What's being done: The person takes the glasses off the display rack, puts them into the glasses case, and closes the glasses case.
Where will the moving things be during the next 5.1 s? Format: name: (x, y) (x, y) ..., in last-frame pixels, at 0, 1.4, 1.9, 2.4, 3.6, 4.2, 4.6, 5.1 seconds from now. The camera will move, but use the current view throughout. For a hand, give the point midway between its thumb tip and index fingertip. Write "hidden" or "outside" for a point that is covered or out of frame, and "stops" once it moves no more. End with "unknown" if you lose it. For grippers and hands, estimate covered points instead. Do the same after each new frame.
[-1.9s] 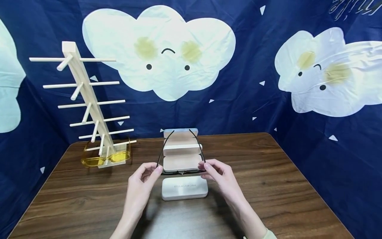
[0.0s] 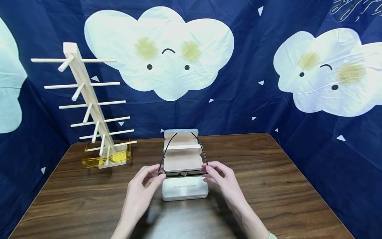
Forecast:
left hand: (157, 170) (160, 171) (162, 173) (161, 173) (163, 177) stops

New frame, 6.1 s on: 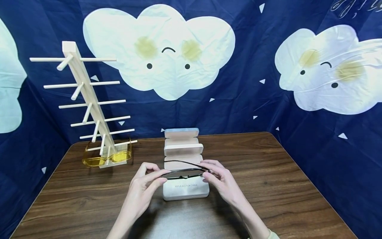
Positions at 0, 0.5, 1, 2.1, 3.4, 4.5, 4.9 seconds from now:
black sunglasses: (184, 173) (185, 173) (183, 178) (184, 169) (184, 160) stops
left hand: (161, 177) (161, 176) (160, 177) (161, 163) (162, 157) stops
right hand: (195, 170) (195, 171) (194, 173) (194, 164) (191, 154) stops

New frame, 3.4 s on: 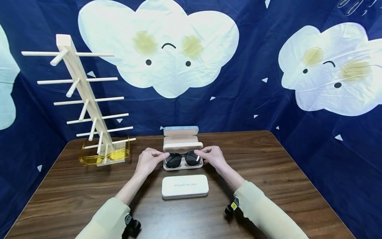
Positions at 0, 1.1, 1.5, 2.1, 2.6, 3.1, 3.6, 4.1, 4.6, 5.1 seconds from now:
right hand: (191, 153) (192, 155) (193, 155) (194, 152) (195, 146) (195, 147) (193, 149) (192, 150) (194, 151) (193, 153)

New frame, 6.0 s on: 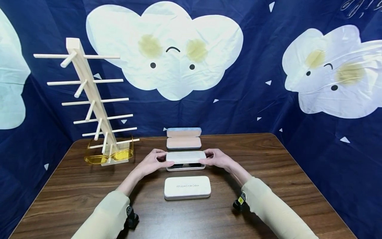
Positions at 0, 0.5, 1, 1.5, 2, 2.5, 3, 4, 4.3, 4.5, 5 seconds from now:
left hand: (165, 158) (165, 162) (164, 165) (163, 166) (153, 161) (136, 158) (115, 155) (69, 156) (64, 153) (69, 153) (77, 155)
right hand: (195, 159) (195, 162) (195, 165) (196, 164) (194, 150) (177, 144) (157, 144) (136, 150) (130, 151) (127, 152) (123, 153)

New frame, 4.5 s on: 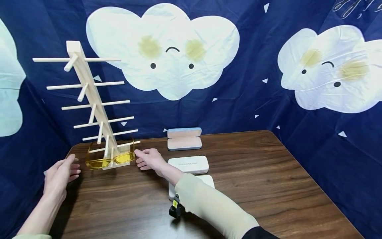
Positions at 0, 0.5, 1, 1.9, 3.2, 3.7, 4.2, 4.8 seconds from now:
yellow glasses: (111, 161) (111, 161) (111, 160) (112, 166) (151, 175) (172, 173) (183, 171) (186, 171)
left hand: (70, 158) (78, 159) (82, 159) (80, 166) (121, 173) (142, 167) (153, 164) (156, 163)
right hand: (129, 154) (125, 156) (125, 154) (126, 157) (165, 164) (186, 164) (196, 164) (199, 164)

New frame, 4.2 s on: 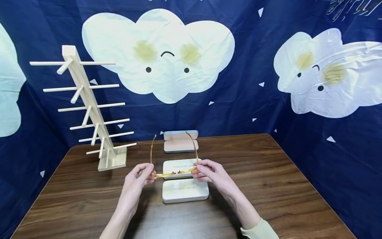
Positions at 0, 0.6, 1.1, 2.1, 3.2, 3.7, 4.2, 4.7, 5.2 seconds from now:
left hand: (147, 165) (149, 165) (152, 161) (155, 163) (157, 167) (157, 169) stops
right hand: (190, 166) (193, 166) (195, 166) (194, 162) (195, 158) (195, 158) (195, 160) (193, 164) (191, 168)

